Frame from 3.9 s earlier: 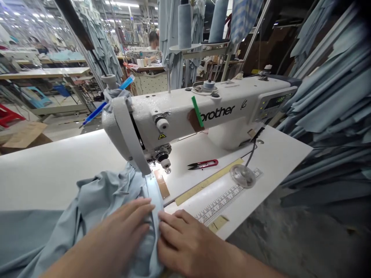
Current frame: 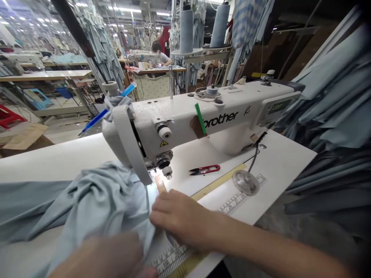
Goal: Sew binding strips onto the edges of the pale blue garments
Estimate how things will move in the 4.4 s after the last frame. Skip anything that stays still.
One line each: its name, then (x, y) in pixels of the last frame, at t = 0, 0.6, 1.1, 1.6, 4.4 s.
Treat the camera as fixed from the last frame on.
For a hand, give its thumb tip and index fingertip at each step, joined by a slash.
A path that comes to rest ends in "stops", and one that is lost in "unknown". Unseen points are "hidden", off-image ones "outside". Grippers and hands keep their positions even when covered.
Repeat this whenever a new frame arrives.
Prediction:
pale blue garment: (96, 208) (100, 208) (98, 208) (91, 196) hidden
right hand: (157, 220)/(158, 226) (172, 254)/(167, 258) (167, 246)/(162, 249) (155, 214)/(153, 220) unknown

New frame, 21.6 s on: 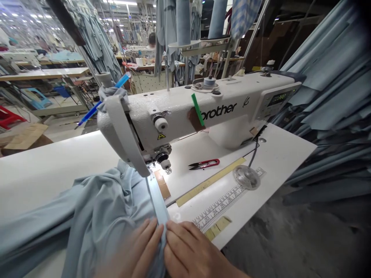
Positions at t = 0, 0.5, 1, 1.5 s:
pale blue garment: (99, 215) (95, 197) stops
right hand: (170, 251)/(164, 249) (158, 206)/(155, 212) (162, 236)/(157, 231) (159, 228)/(154, 223)

